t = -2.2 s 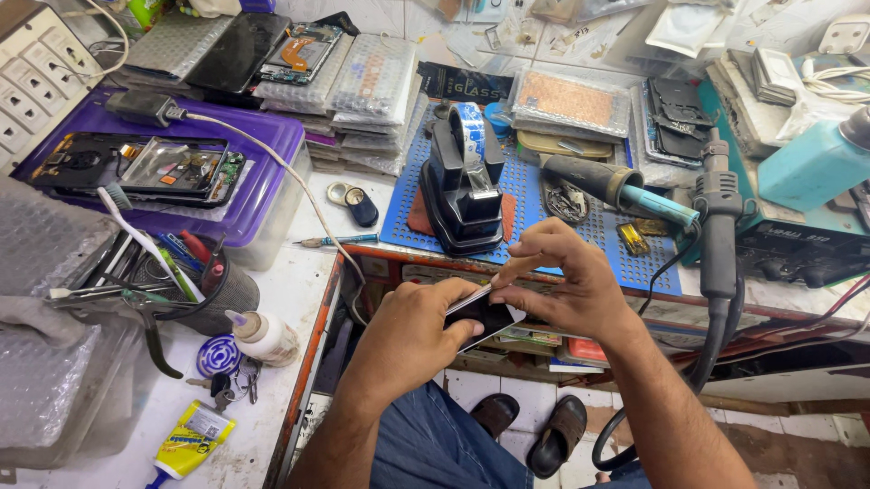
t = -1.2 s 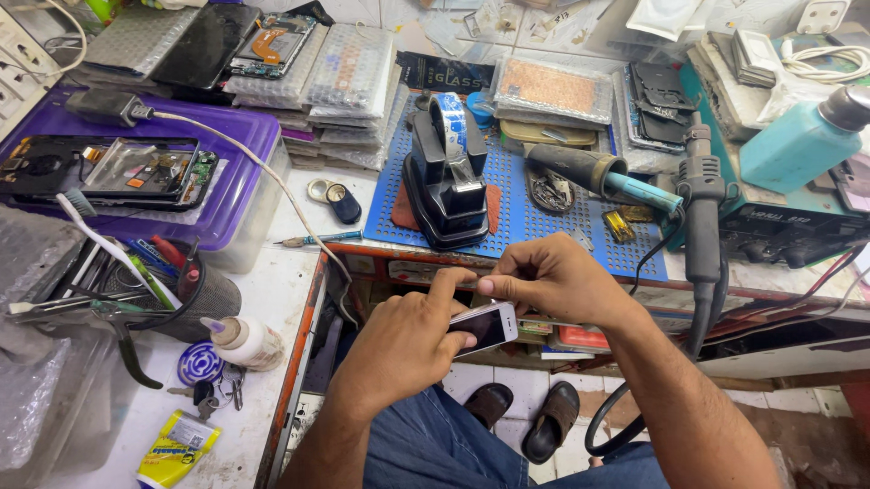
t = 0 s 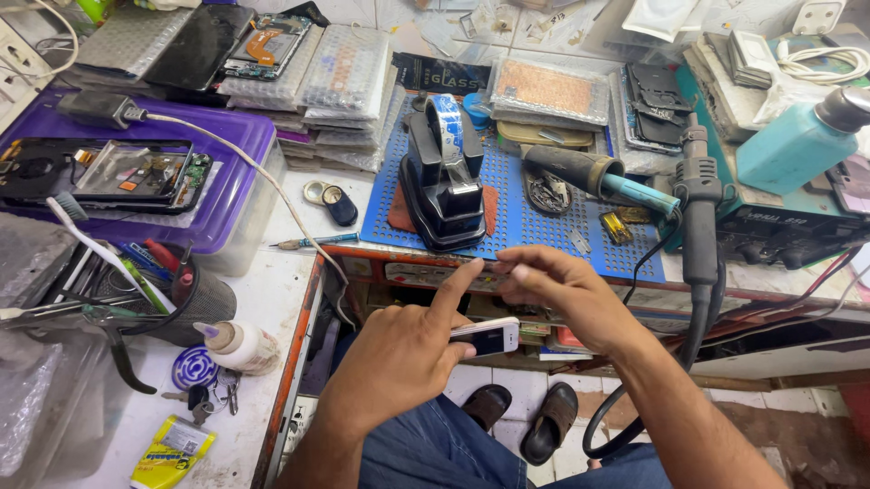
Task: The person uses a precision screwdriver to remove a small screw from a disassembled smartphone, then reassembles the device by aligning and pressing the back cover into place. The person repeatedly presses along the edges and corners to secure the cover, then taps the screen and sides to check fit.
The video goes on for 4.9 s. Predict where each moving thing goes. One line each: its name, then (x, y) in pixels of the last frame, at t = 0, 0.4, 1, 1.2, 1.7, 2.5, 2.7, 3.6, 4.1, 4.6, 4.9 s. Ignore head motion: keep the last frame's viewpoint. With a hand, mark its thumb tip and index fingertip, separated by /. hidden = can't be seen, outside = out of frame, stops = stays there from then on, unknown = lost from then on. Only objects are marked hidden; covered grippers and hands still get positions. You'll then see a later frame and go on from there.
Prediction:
white smartphone: (478, 338) (474, 336) (448, 311) (444, 325) (445, 339) (446, 350) (451, 353) (455, 363) (455, 361) (458, 307) (457, 261)
left hand: (472, 350)/(471, 257) (472, 348)/(469, 242) (419, 296)/(407, 263) (426, 304)/(410, 280) (442, 318)/(420, 292) (442, 323)/(435, 312) (445, 332)/(437, 322) (448, 339)/(444, 332) (453, 345)/(448, 321) (447, 274)/(449, 250) (438, 219)/(455, 203)
right hand: (517, 284)/(494, 268) (489, 335)/(497, 321) (490, 337)/(496, 323) (486, 361)/(499, 320) (470, 348)/(483, 324) (473, 356)/(486, 337) (460, 359)/(480, 325) (465, 355)/(476, 334) (473, 342)/(480, 328) (495, 199)/(496, 200) (457, 158)/(471, 155)

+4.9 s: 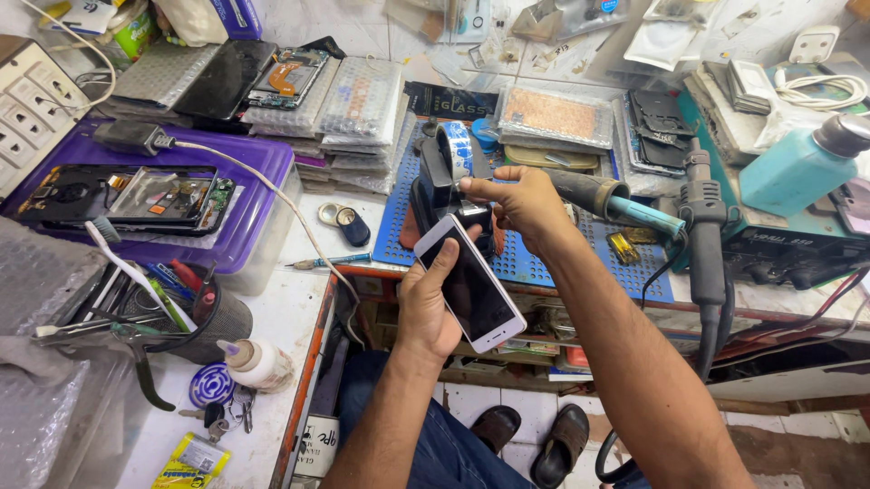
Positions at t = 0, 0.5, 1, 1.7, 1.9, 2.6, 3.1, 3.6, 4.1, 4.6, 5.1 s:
white smartphone: (469, 283) (468, 284) (458, 318) (476, 355) (473, 352) (475, 365) (480, 381) (482, 387) (493, 401) (475, 361) (466, 285)
strip of clear tape: hidden (473, 205) (529, 211) (471, 327) (467, 321) (493, 339) (491, 338) (487, 340) hidden hidden hidden
left hand: (451, 242)/(467, 226) (450, 247)/(459, 234) (454, 286)/(451, 267) (477, 330)/(464, 308) (465, 337)/(457, 309) (469, 331)/(465, 324) (474, 348)/(469, 343) (478, 350)/(471, 341) (477, 363)/(476, 352) (452, 314)/(468, 309) (447, 247)/(457, 230)
right hand: (469, 183)/(483, 180) (478, 219)/(504, 198) (498, 229)/(522, 204) (533, 387)/(540, 298) (512, 390)/(540, 298) (513, 345)/(530, 299) (505, 333)/(498, 338) (498, 333)/(495, 342) (496, 343)/(469, 329) (518, 243)/(517, 235) (465, 178)/(493, 158)

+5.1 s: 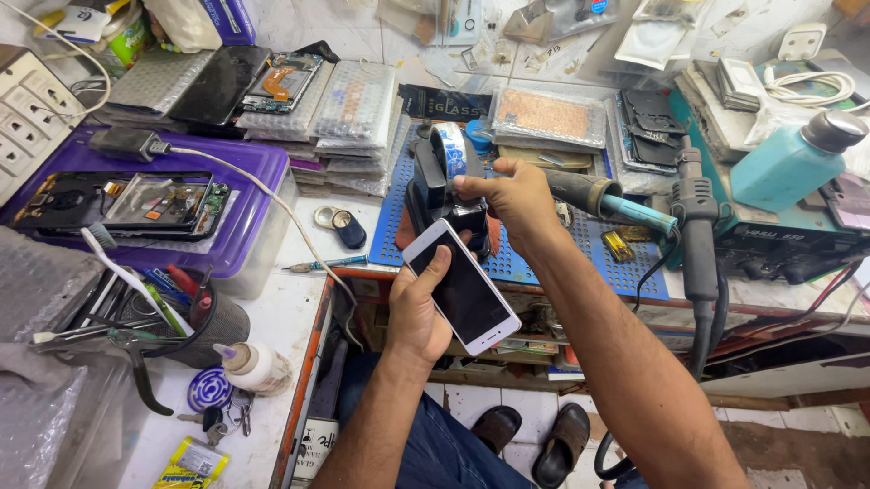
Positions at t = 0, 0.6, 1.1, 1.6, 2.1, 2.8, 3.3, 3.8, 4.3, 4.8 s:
white smartphone: (461, 287) (452, 296) (451, 302) (442, 310) (455, 321) (454, 326) (456, 328) (462, 337) (458, 286) (455, 282)
strip of clear tape: hidden (467, 210) (456, 272) (458, 283) (476, 289) (481, 295) hidden hidden hidden hidden
left hand: (441, 249)/(451, 233) (432, 259)/(443, 241) (421, 269)/(432, 252) (446, 283)/(430, 264) (458, 297)/(437, 278) (462, 301)/(442, 281) (459, 304)/(443, 281) (460, 315)/(452, 286) (439, 250)/(450, 229) (438, 247)/(449, 228)
right hand: (459, 181)/(487, 161) (466, 223)/(497, 208) (530, 287)/(500, 250) (486, 319)/(529, 255) (487, 286)/(484, 288) (492, 292)/(490, 296) (481, 290)/(472, 301) (469, 310)/(445, 297) (471, 182)/(488, 177) (469, 216)/(496, 196)

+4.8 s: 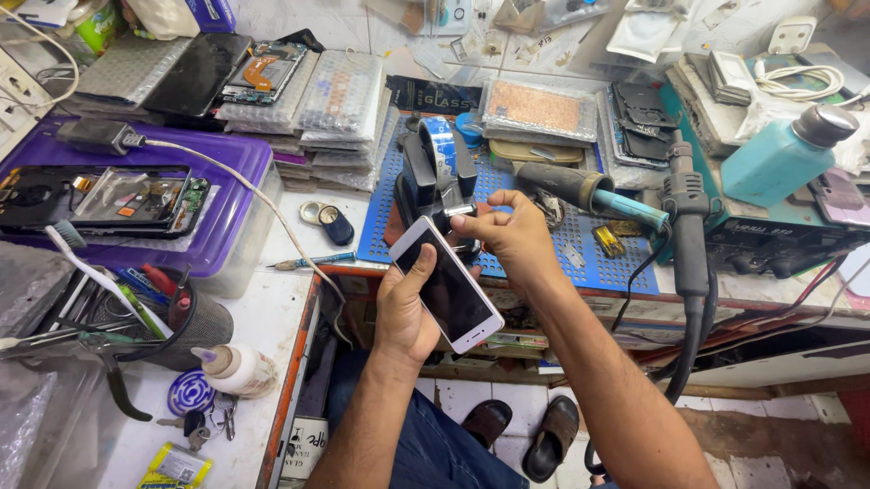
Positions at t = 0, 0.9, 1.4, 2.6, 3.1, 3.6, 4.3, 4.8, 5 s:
white smartphone: (446, 284) (427, 303) (455, 335) (467, 355) (466, 358) (470, 358) (481, 353) (490, 421) (450, 359)
strip of clear tape: (458, 212) (497, 288) (522, 296) (496, 307) (490, 315) (486, 311) hidden hidden hidden
left hand: (428, 248)/(439, 227) (424, 281)/(405, 252) (474, 318)/(447, 295) (491, 343)/(468, 316) (493, 343)/(470, 316) (493, 343)/(472, 316) (503, 363)/(479, 338) (489, 402)/(483, 381) (462, 345)/(460, 309)
right hand: (460, 215)/(487, 193) (559, 282)/(546, 261) (558, 313)/(565, 276) (506, 327)/(545, 279) (496, 327)/(536, 286) (485, 328)/(544, 272) (500, 314)/(504, 328) (486, 403)/(448, 349) (486, 306)/(476, 268)

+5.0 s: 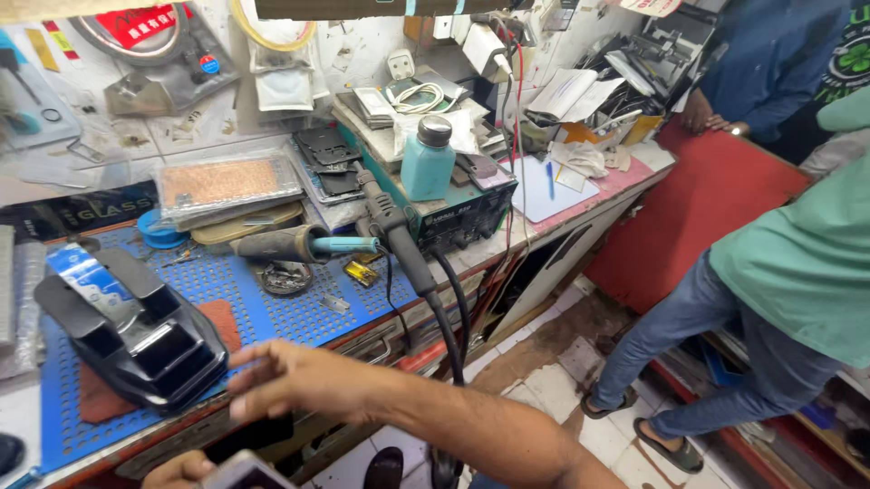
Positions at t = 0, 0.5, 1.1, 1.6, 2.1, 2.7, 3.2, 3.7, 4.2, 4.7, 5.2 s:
white smartphone: (247, 477) (216, 409) (199, 414) (231, 453) (234, 453) (243, 451) (251, 446) (260, 477) (197, 393) (189, 406) (164, 426)
clear tape roll with blue and white core: (90, 281) (90, 281) (95, 262) (90, 268) (90, 268) (90, 268) (90, 268) (90, 268) (90, 268) (74, 265) (83, 271)
strip of clear tape: hidden hidden (182, 309) (191, 411) (195, 415) (213, 417) hidden hidden hidden hidden hidden
strip of clear tape: hidden hidden hidden hidden hidden hidden hidden hidden hidden (170, 309) (201, 329)
left hand: (256, 451)/(235, 416) (161, 389)/(174, 355) (154, 395)/(161, 366) (239, 414)/(214, 403) (243, 415)/(215, 404) (266, 426)/(224, 425) (277, 447)/(135, 410) (276, 475)/(149, 430) (137, 380)/(153, 344) (125, 392)/(141, 358) (121, 434)/(100, 413)
right hand: (245, 406)/(231, 365) (147, 289)/(179, 262) (187, 330)/(210, 286) (210, 406)/(205, 347) (208, 416)/(211, 339) (210, 412)/(209, 396) (224, 436)/(233, 429) (220, 422)/(204, 362) (137, 291)/(169, 251) (173, 322)/(204, 284) (263, 377)/(251, 366)

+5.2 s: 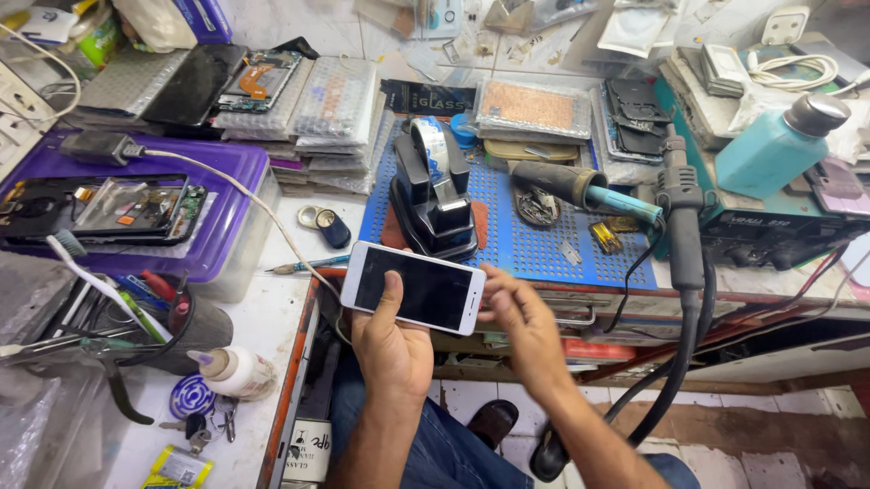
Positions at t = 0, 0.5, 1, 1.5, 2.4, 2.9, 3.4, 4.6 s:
white smartphone: (413, 288) (474, 347) (476, 357) (478, 366) (476, 372) (488, 377) (496, 397) (436, 276)
strip of clear tape: (464, 230) (484, 260) (507, 293) (469, 315) (470, 323) (484, 334) hidden hidden
left hand: (392, 277)/(381, 255) (450, 342)/(453, 312) (484, 346)/(480, 322) (490, 339)/(480, 316) (472, 337)/(472, 337) (485, 353)/(470, 351) (487, 395)/(452, 317) (391, 236)/(423, 223)
right hand: (493, 293)/(482, 279) (491, 336)/(497, 323) (509, 336)/(529, 285) (491, 362)/(515, 278) (489, 355)/(536, 281) (490, 316)/(500, 333) (483, 357)/(449, 360) (450, 213)/(479, 188)

